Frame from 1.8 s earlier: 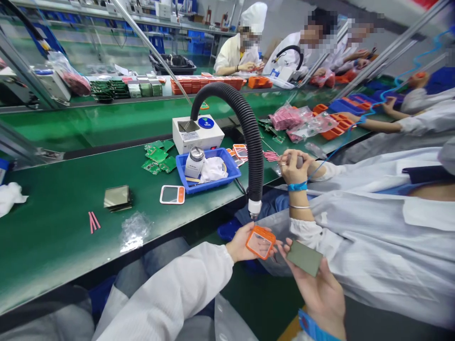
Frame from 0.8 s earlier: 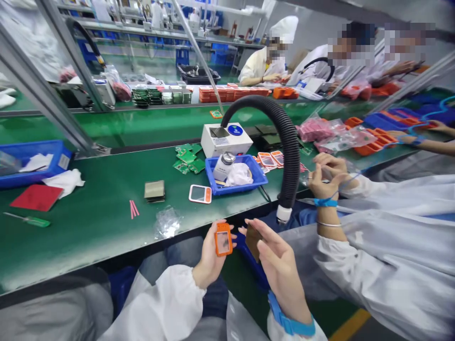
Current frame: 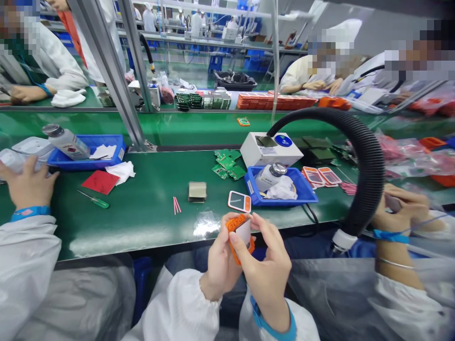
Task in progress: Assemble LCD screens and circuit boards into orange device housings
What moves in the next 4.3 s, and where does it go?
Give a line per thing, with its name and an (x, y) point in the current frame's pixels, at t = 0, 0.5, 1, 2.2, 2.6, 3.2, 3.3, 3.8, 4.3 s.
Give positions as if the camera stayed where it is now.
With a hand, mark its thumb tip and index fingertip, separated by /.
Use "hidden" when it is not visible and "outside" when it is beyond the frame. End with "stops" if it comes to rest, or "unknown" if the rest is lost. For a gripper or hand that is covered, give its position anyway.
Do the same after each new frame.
orange device housing: (240, 237) (242, 238) (239, 238) hidden (181, 268) (173, 259) (164, 257) (161, 257) (162, 252)
LCD screen with white back: (243, 233) (245, 235) (241, 240) hidden (181, 273) (173, 263) (164, 262) (161, 261) (163, 257)
right hand: (234, 233)/(249, 215) (238, 232)/(250, 215) (248, 246)/(255, 222) unknown

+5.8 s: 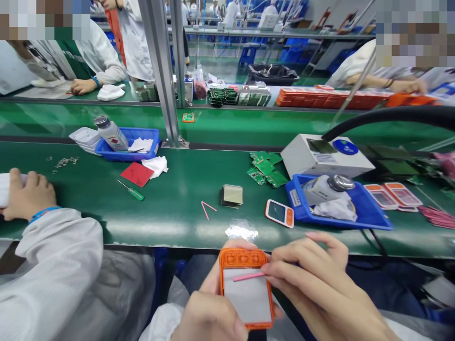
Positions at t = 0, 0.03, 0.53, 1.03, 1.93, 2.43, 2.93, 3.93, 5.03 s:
orange device housing: (246, 288) (246, 288) (244, 286) (242, 284) (243, 282) (237, 278) (235, 261) (220, 244) (225, 253)
LCD screen with white back: (247, 296) (247, 296) (245, 294) (243, 291) (244, 289) (237, 285) (235, 266) (220, 249) (227, 263)
pink connector strip: (249, 277) (249, 276) (250, 270) (251, 268) (242, 267) (237, 263) (229, 250) (218, 235) hidden
green circuit board: hidden hidden hidden hidden hidden hidden hidden (259, 158) (243, 234)
left hand: (234, 338)/(251, 256) (235, 338)/(251, 257) (234, 339)/(249, 255) (241, 328)/(249, 252) (237, 325)/(249, 256) (221, 309)/(243, 250) (225, 272)/(239, 224) (215, 236)/(228, 218) (227, 247)/(233, 227)
right hand: (277, 271)/(264, 275) (278, 271)/(265, 275) (283, 269)/(275, 281) (281, 268)/(272, 277) (280, 267)/(260, 270) unknown

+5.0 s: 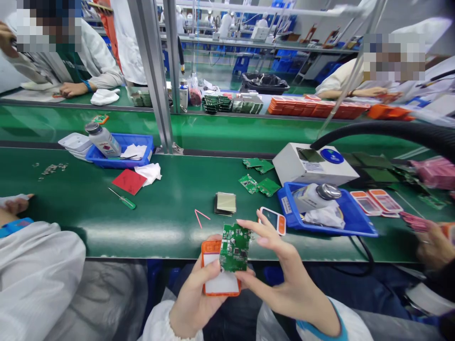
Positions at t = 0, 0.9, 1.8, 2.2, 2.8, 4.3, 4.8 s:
orange device housing: (217, 267) hidden (209, 264) (220, 266) (261, 256) (240, 127) (215, 123)
LCD screen with white back: (219, 278) hidden hidden hidden (254, 275) hidden hidden
green circuit board: hidden hidden (210, 264) (221, 266) hidden hidden (215, 123)
left hand: (220, 261)/(226, 239) (215, 257)/(239, 248) (213, 259)/(222, 229) (212, 257)/(211, 230) (251, 305)/(236, 247) (198, 211)/(185, 197) unknown
right hand: (246, 269)/(256, 243) (238, 298)/(235, 251) (226, 304)/(218, 260) (237, 303)/(227, 261) (281, 269)/(223, 275) (241, 114)/(238, 120) (215, 123)/(217, 121)

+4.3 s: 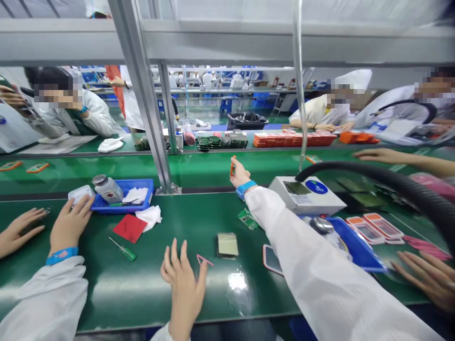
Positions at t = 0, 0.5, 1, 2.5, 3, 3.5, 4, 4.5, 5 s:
orange device housing: (232, 170) (210, 164) (206, 165) (187, 179) stops
green circuit board: hidden (210, 164) (206, 165) (188, 179) stops
grey-green LCD screen: (227, 243) (227, 243) (227, 243) (226, 241) (227, 243) (228, 242) (231, 240) (254, 329) (258, 338)
right hand: (231, 158)/(230, 161) (210, 162)/(212, 160) (209, 170)/(210, 165) (237, 262)/(234, 243) (233, 254)/(230, 239) (235, 248)/(234, 235) (236, 248)/(240, 234) outside/(281, 327) (281, 318)/outside

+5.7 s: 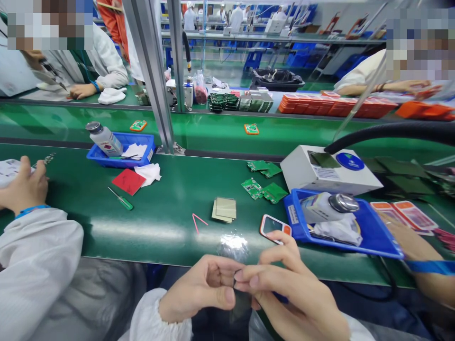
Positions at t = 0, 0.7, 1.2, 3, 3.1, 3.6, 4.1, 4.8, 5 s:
grey-green LCD screen: (240, 292) (244, 307) (244, 306) (199, 255) (185, 248) (176, 244) (181, 245) (228, 271) (246, 283)
clear protective film: hidden hidden (245, 314) hidden (293, 286) (237, 250) (233, 248) hidden hidden
left hand: (235, 301)/(246, 276) (244, 310)/(257, 301) (236, 305)/(253, 285) (184, 251)/(208, 242) (170, 240)/(192, 233) (162, 237)/(181, 230) (168, 237)/(187, 230) (213, 271)/(225, 241) (232, 281)/(245, 257)
right hand: (258, 271)/(252, 291) (251, 278)/(254, 294) (263, 284)/(262, 309) (331, 284)/(363, 298) (298, 264)/(323, 275) (245, 238)/(247, 241) (243, 245)/(236, 237) (254, 287)/(255, 243) (261, 336)/(252, 246)

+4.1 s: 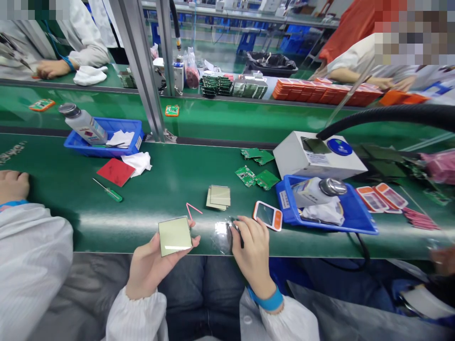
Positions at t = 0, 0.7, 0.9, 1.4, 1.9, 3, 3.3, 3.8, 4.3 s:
grey-green LCD screen: (175, 236) (223, 258) (242, 269) (267, 270) (325, 281) (373, 301) (364, 304) (373, 305) (394, 324)
orange device housing: (268, 216) (268, 216) (268, 216) (268, 216) (277, 216) (298, 315) (294, 308) (320, 304) (343, 293)
left hand: (160, 229)/(180, 221) (209, 259)/(220, 229) (228, 268)/(240, 243) (250, 261)/(250, 238) (275, 224)/(285, 209) (306, 291)/(307, 303) (296, 284)/(313, 310) (326, 278)/(340, 295) (349, 276)/(362, 290)
right hand: (236, 231)/(230, 224) (249, 271)/(249, 229) (257, 317)/(247, 232) (288, 317)/(260, 242) (364, 302)/(315, 250) (399, 306)/(368, 285) (386, 305)/(359, 287) (404, 308)/(375, 293) (423, 330)/(386, 307)

